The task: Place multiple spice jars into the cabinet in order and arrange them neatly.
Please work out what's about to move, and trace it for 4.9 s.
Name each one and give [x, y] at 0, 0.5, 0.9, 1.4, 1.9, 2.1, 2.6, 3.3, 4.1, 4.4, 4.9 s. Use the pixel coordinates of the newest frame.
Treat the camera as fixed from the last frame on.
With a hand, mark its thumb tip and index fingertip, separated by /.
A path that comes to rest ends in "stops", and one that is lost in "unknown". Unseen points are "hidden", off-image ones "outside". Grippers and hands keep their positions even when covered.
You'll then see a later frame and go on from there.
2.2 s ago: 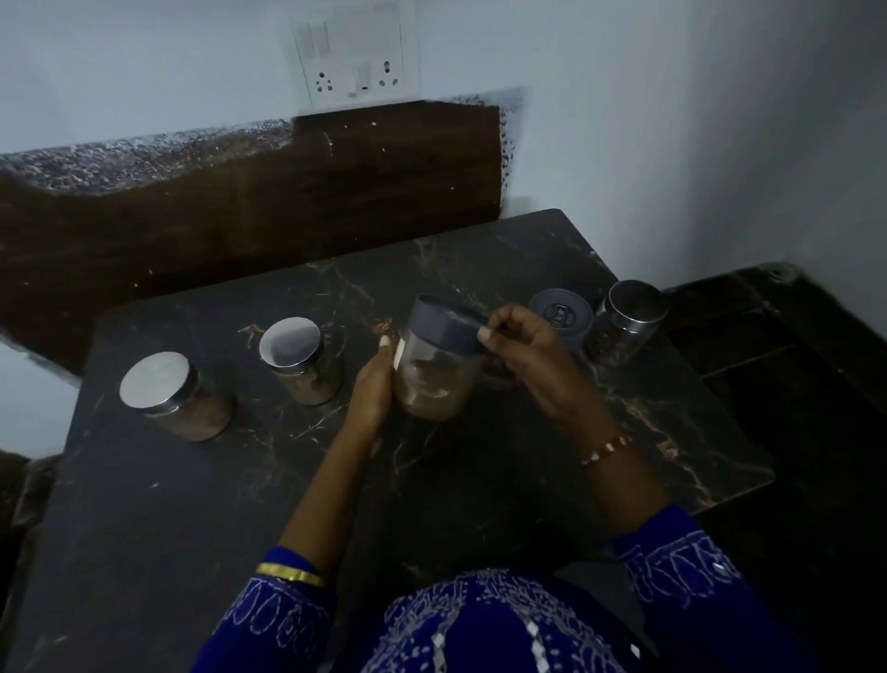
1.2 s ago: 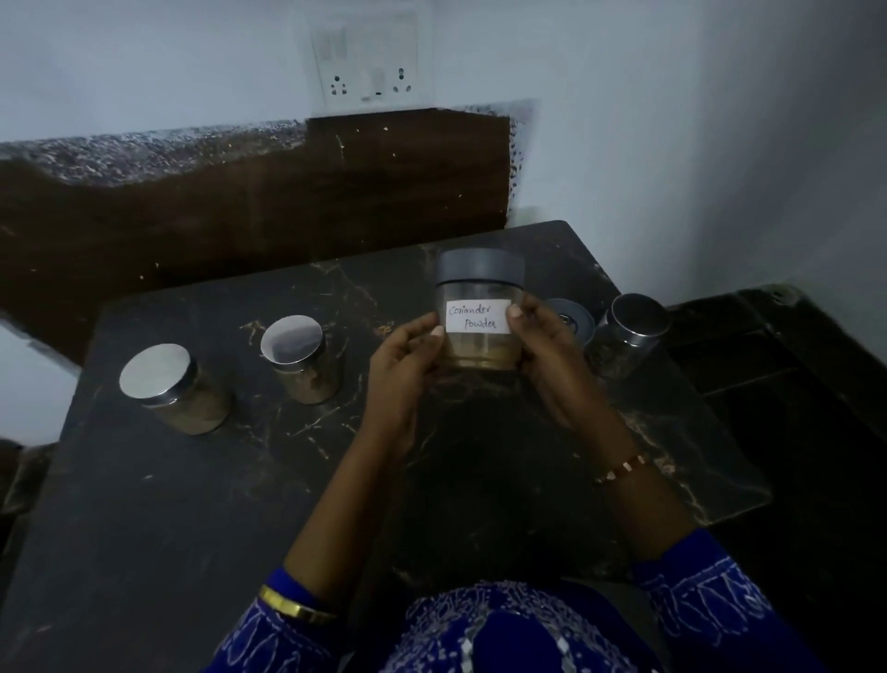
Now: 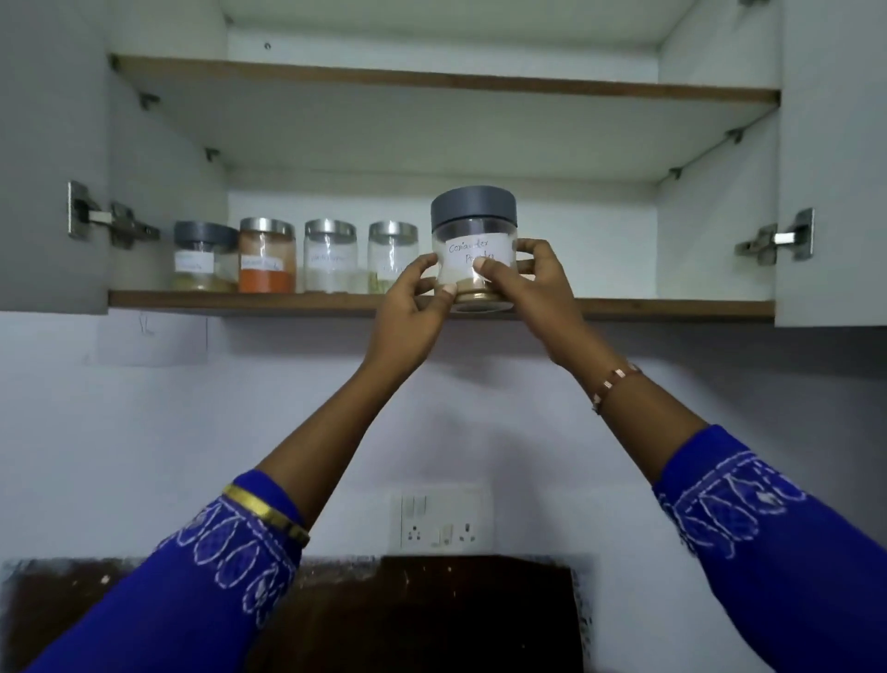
grey-lidded coriander powder jar: [475, 248] [455, 249] [452, 258] stops
left hand: [450, 281]/[438, 250] [439, 271]/[424, 239] [437, 287]/[427, 251] [435, 291]/[423, 258] [448, 317]/[446, 295] [483, 421]/[484, 394] outside outside outside outside outside
right hand: [476, 258]/[504, 242] [455, 262]/[485, 251] [465, 271]/[482, 271] [469, 284]/[474, 285] [481, 345]/[497, 308] [523, 468]/[539, 423] outside outside outside outside outside

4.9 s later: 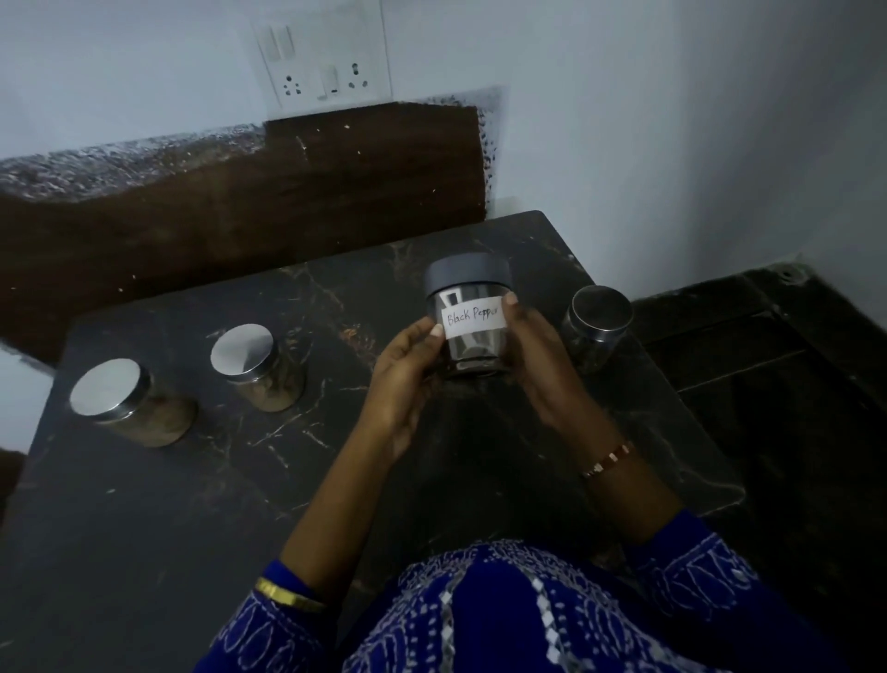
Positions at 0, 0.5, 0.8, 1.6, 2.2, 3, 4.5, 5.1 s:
grey-lidded black pepper jar: [473, 314] outside hidden outside outside outside stops
steel-lidded cloves jar: [593, 327] [593, 327] [593, 327] [593, 327] [593, 327] [593, 327] [591, 326] [551, 313]
left hand: [439, 332]/[448, 319] outside unknown
right hand: [503, 297]/[486, 305] outside unknown

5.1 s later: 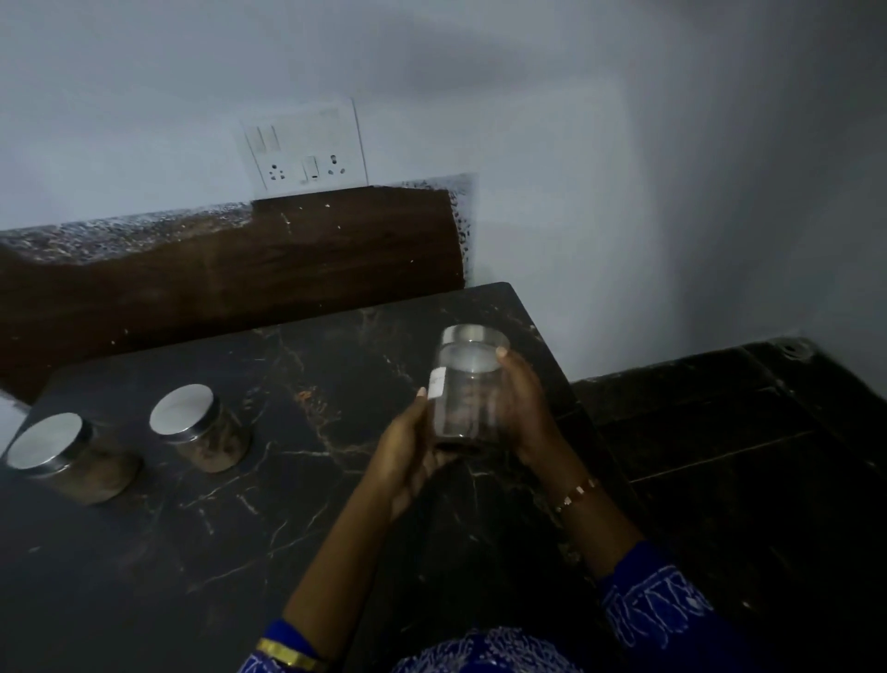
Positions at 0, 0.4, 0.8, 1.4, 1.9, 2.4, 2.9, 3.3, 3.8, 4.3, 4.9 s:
steel-lidded cloves jar: [468, 387] [433, 386] [363, 345] outside outside outside outside outside outside stops
left hand: [428, 395]/[457, 392] [401, 401]/[397, 372] [336, 365]/[330, 330] outside outside outside outside outside outside [246, 193]/[245, 162] [124, 389]/[131, 368]
right hand: [492, 350]/[477, 344] [470, 352]/[454, 355] [405, 339]/[404, 331] outside outside outside outside outside outside [302, 227]/[313, 187] [172, 419]/[194, 372]

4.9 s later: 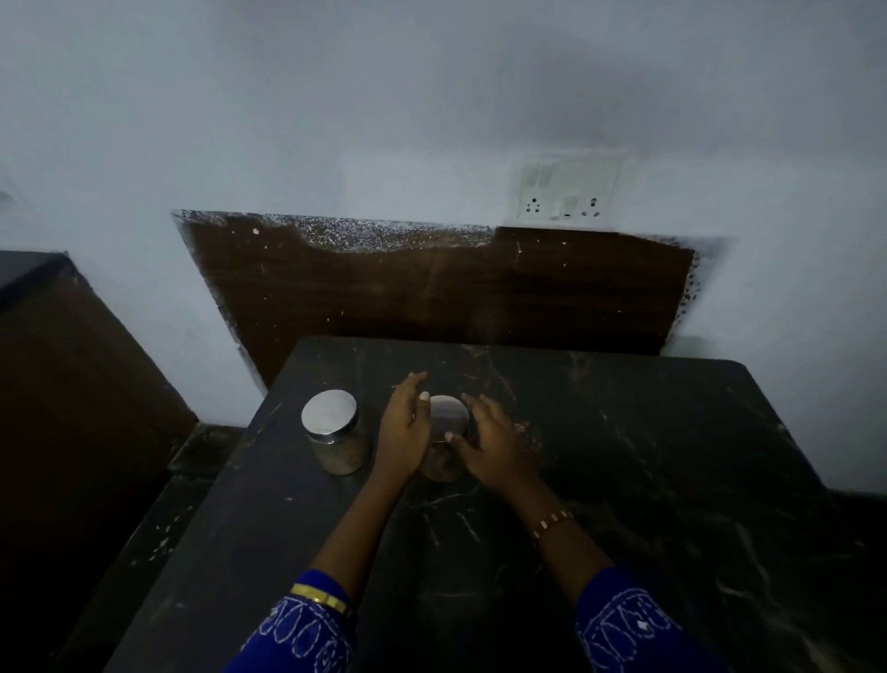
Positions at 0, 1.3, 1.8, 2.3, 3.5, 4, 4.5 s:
smaller steel-lidded cinnamon jar: [443, 438] [520, 434] [616, 425] [819, 325] outside outside outside
left hand: [423, 394]/[423, 373] [480, 441]/[503, 442] [572, 439]/[570, 408] [769, 355]/[759, 318] outside outside outside
right hand: [446, 431]/[464, 389] [551, 410]/[543, 406] [626, 432]/[610, 410] [845, 342]/[795, 311] outside outside outside

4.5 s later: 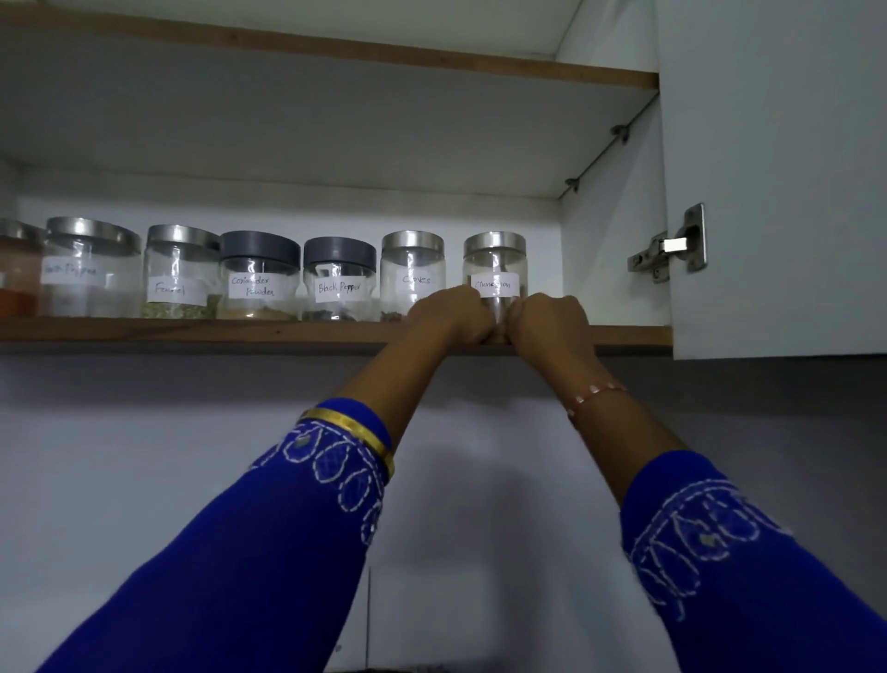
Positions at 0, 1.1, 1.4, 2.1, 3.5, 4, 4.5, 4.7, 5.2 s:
larger steel-lidded cinnamon jar: outside outside outside outside hidden outside [408, 622] [463, 444] [531, 248]
left hand: [484, 306]/[475, 324] outside outside outside unknown
right hand: [523, 316]/[528, 314] outside outside unknown

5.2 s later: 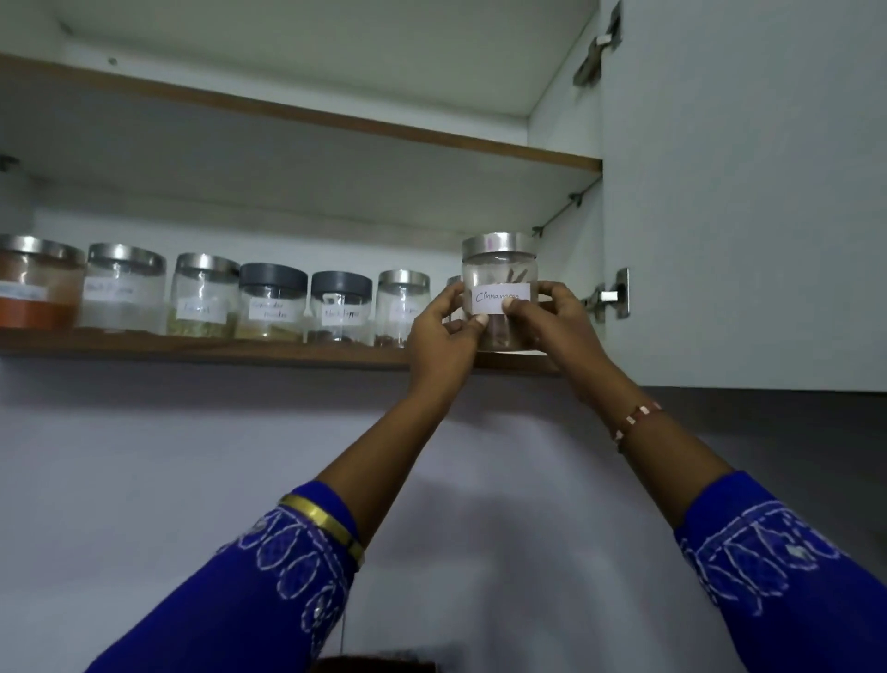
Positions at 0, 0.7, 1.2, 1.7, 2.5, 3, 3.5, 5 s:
larger steel-lidded cinnamon jar: [500, 293] [532, 311] [531, 314] [530, 318] [530, 318] hidden hidden hidden
grey-lidded garam masala jar: outside outside outside outside outside outside outside [29, 292]
steel-lidded red chilli powder jar: [37, 283] [37, 283] [37, 283] [37, 283] [37, 283] [32, 285] [74, 288] [58, 299]
left hand: [479, 313]/[463, 277] [532, 346]/[525, 332] [533, 345]/[538, 354] [489, 382]/[494, 338] outside outside outside outside
right hand: [506, 297]/[519, 282] [542, 334]/[560, 323] [551, 341]/[556, 337] [531, 382]/[535, 342] [122, 376]/[157, 330] outside outside/[11, 315] [15, 325]/[2, 333]

